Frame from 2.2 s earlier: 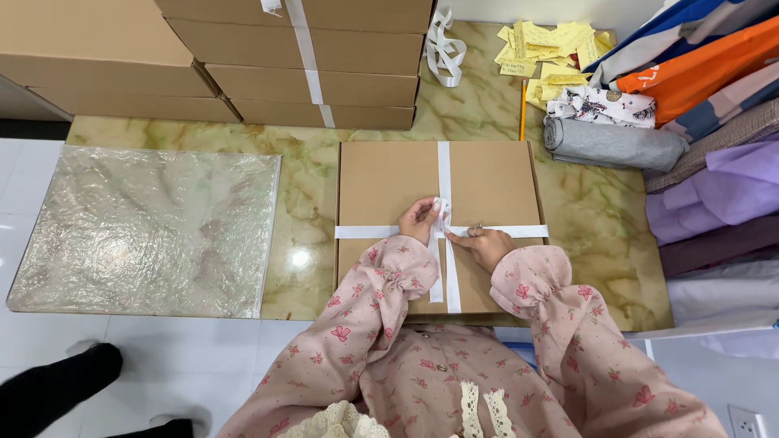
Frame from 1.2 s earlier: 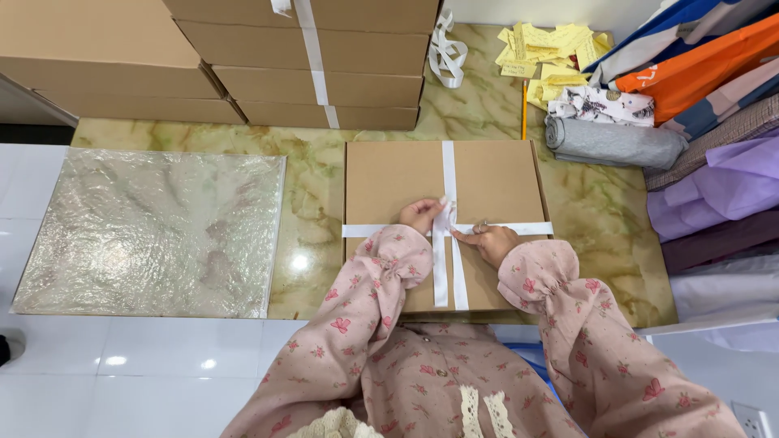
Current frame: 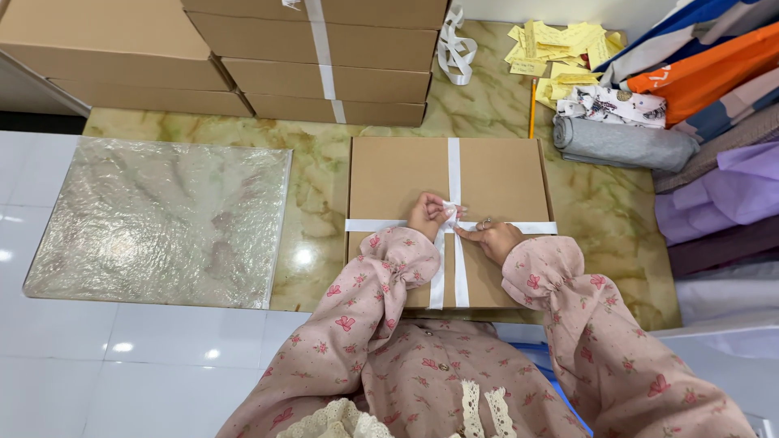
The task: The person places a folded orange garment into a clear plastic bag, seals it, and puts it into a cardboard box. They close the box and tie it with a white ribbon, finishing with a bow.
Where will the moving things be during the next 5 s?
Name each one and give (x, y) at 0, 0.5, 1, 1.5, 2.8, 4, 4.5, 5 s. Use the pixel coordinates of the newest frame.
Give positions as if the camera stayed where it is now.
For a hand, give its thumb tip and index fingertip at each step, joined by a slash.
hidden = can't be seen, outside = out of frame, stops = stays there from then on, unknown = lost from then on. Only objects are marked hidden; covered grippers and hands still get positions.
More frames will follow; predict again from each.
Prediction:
left hand: (458, 209)/(447, 199) (455, 208)/(458, 201) (465, 215)/(469, 216) (463, 226)/(471, 222) (461, 218)/(464, 219) (460, 220)/(462, 221) stops
right hand: (480, 238)/(456, 234) (478, 239)/(454, 234) (479, 239)/(464, 241) (492, 225)/(492, 211) (477, 219)/(473, 217) (477, 218)/(475, 211) (469, 212)/(480, 204) (460, 221)/(464, 212)

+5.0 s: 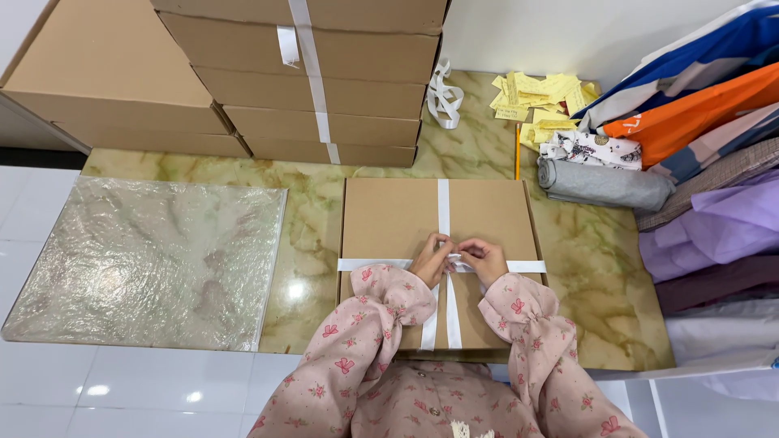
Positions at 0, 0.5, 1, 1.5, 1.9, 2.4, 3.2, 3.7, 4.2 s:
left hand: (450, 256)/(457, 254) (458, 257)/(455, 234) (459, 257)/(454, 242) (457, 258)/(448, 239) (457, 256)/(446, 236) (456, 259)/(452, 246) (455, 268)/(446, 257) (448, 271)/(449, 263) (448, 269)/(452, 261)
right hand: (452, 252)/(456, 244) (464, 244)/(450, 244) (452, 266)/(452, 249) (452, 269)/(452, 256) (450, 268)/(452, 253) (450, 262)/(453, 247) (457, 253)/(457, 244) (461, 261)/(452, 256) (464, 263)/(454, 261)

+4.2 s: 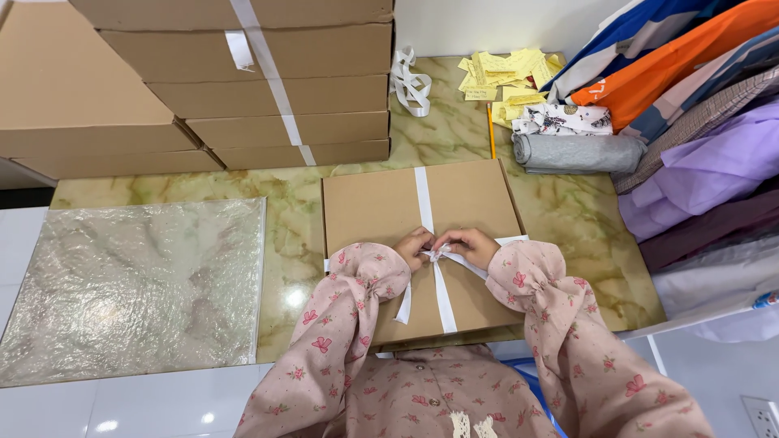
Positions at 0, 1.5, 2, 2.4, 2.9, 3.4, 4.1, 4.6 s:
left hand: (431, 257)/(435, 249) (429, 248)/(430, 229) (423, 238)/(419, 225) (398, 246)/(392, 243) (395, 246)/(390, 241) (401, 233)/(399, 244) (397, 250)/(399, 255) (430, 254)/(431, 244)
right hand: (443, 249)/(433, 248) (441, 253)/(433, 245) (441, 252)/(434, 250) (450, 242)/(449, 244) (468, 225)/(464, 231) (451, 228)/(460, 233) (462, 235)/(470, 233) (444, 269)/(452, 242)

